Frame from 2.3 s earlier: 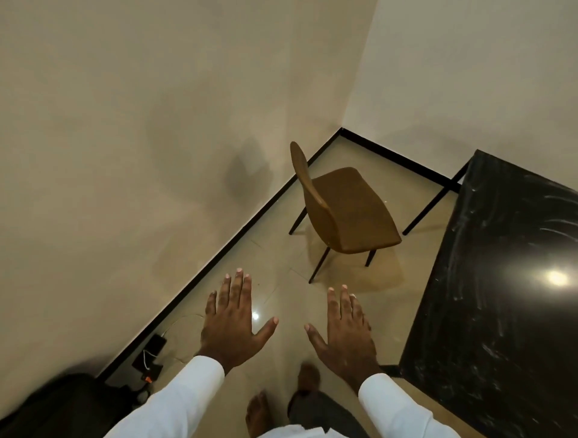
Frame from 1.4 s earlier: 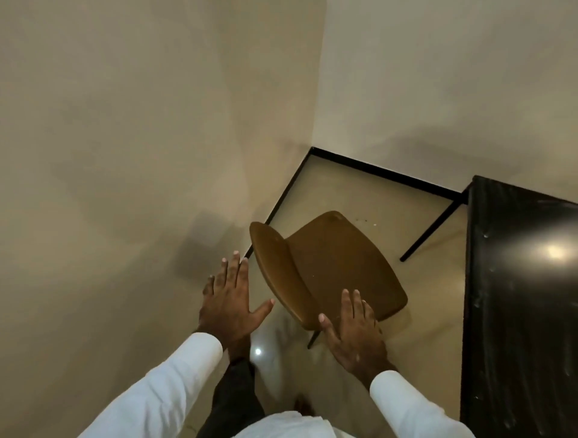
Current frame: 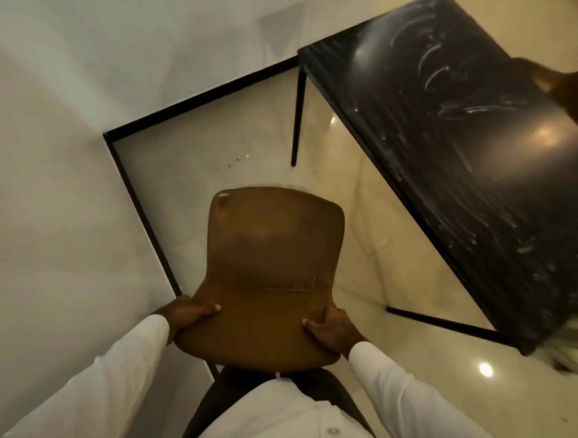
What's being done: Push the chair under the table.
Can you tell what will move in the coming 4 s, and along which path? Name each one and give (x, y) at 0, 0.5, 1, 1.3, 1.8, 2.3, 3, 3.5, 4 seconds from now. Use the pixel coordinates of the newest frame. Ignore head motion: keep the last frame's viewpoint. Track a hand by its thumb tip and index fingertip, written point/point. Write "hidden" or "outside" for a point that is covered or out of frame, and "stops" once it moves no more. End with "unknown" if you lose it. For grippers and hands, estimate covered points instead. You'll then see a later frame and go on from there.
brown chair with black legs: (269, 282) (267, 281) (297, 240) (325, 226) (337, 213) (336, 214) (338, 213) (350, 198) (348, 202)
left hand: (224, 307)/(209, 307) (216, 297)/(206, 299) (246, 221)/(238, 222) (292, 186)/(281, 185) (327, 154)/(320, 153) (324, 160)/(315, 162) (326, 160)/(315, 163) (309, 198)/(338, 177) (314, 185)/(340, 178)
right hand: (298, 317)/(319, 310) (302, 308)/(317, 316) (333, 280)/(337, 294) (359, 265)/(359, 279) (377, 238)/(373, 255) (378, 238)/(375, 255) (378, 236)/(374, 253) (327, 208)/(360, 213) (326, 232)/(351, 215)

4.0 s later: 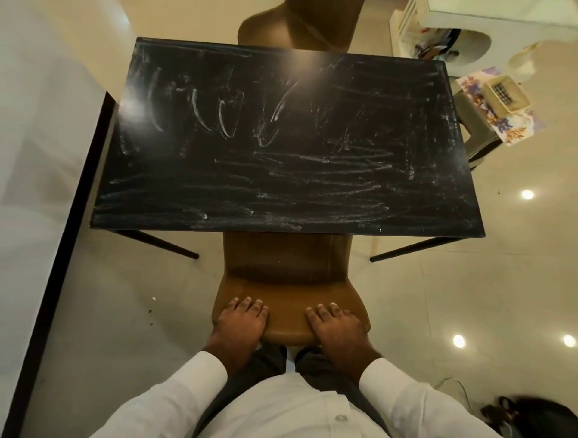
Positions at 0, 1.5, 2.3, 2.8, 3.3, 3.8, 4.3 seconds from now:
brown chair with black legs: (289, 285) (316, 273) stops
left hand: (259, 326)/(267, 289) (318, 310)/(293, 234) outside outside outside outside outside
right hand: (313, 347)/(309, 303) (344, 305)/(397, 262) outside outside outside outside outside

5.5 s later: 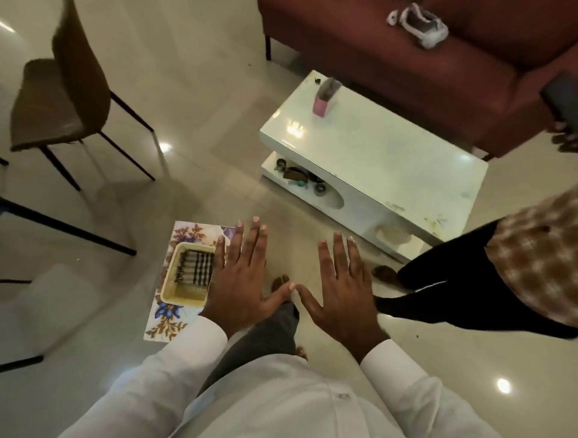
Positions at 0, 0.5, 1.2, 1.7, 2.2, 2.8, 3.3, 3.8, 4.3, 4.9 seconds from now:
brown chair with black legs: (63, 95) (63, 95) (63, 95) (63, 95) (63, 95) (63, 95) (74, 78) (69, 74) (16, 63) outside
left hand: (292, 281)/(263, 228) (260, 167)/(226, 134) (206, 66)/(164, 56) (106, 23)/(63, 28) outside (10, 10)/outside (43, 44)/(65, 74) (50, 54)/(65, 71) (18, 44)/(33, 54) outside
right hand: (298, 282)/(326, 240) (274, 164)/(286, 126) (224, 67)/(216, 34) (136, 24)/(125, 2) outside outside (58, 15)/(70, 18) (55, 11)/(70, 17) outside outside

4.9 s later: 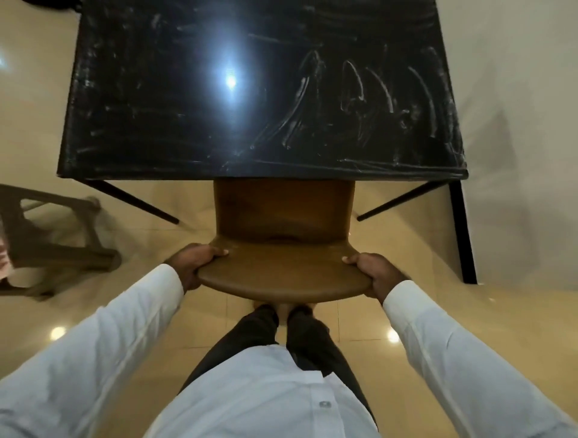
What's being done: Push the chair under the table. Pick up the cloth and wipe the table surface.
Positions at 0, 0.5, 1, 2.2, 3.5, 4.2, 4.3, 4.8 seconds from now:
brown chair with black legs: (284, 242) (287, 233) (286, 231) (283, 225) (282, 198) stops
left hand: (228, 251)/(223, 257) (242, 225)/(234, 232) (241, 214)/(234, 220) (265, 250)/(278, 223) (280, 264)/(254, 199) (229, 356)/(172, 303) (207, 378)/(142, 333) outside
right hand: (341, 261)/(347, 265) (345, 224)/(351, 229) (344, 214)/(351, 220) (317, 257)/(307, 226) (303, 259)/(337, 206) (255, 331)/(269, 265) (235, 352)/(243, 284) outside/(76, 393)

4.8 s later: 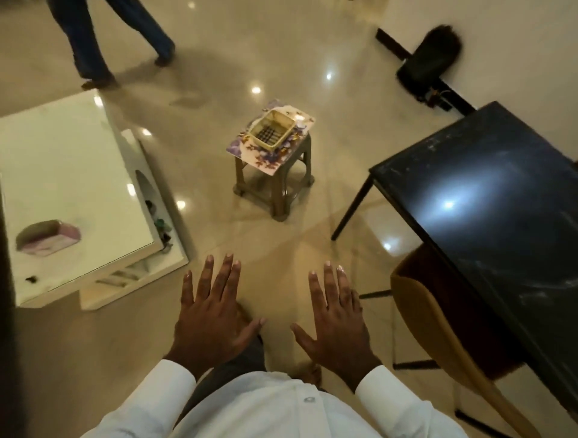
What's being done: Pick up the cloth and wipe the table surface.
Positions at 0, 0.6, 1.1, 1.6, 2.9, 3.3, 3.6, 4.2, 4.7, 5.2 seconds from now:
left hand: (262, 318)/(236, 265) (171, 221)/(145, 189) (170, 130)/(146, 107) (152, 64)/(132, 43) outside outside outside (425, 1)/(457, 1) (443, 28)/(464, 50) (368, 41)/(366, 63)
right hand: (290, 324)/(315, 274) (212, 216)/(227, 175) (206, 129)/(218, 98) (185, 69)/(197, 44) outside outside outside (409, 18)/(426, 29) (415, 37)/(406, 47) (360, 44)/(332, 52)

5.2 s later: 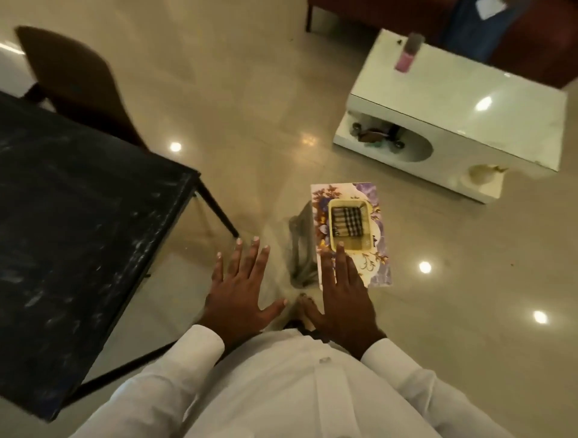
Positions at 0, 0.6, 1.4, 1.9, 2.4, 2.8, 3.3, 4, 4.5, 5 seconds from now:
checkered cloth: (348, 221) (348, 221) (349, 213) (322, 221) (180, 204) (141, 185) (143, 189) (153, 179) (158, 196) (133, 197)
left hand: (288, 297)/(264, 244) (327, 243)/(325, 207) (334, 236)/(341, 214) (316, 233)/(320, 202) (180, 244)/(148, 216) (136, 237)/(99, 217) (129, 237)/(93, 231) stops
right hand: (300, 294)/(326, 251) (345, 244)/(358, 227) (350, 220)/(352, 218) (333, 223)/(331, 212) (198, 204)/(197, 197) (148, 190)/(152, 181) (130, 200)/(131, 172) (137, 191)/(145, 160) (148, 211)/(146, 181) (124, 210)/(123, 178)

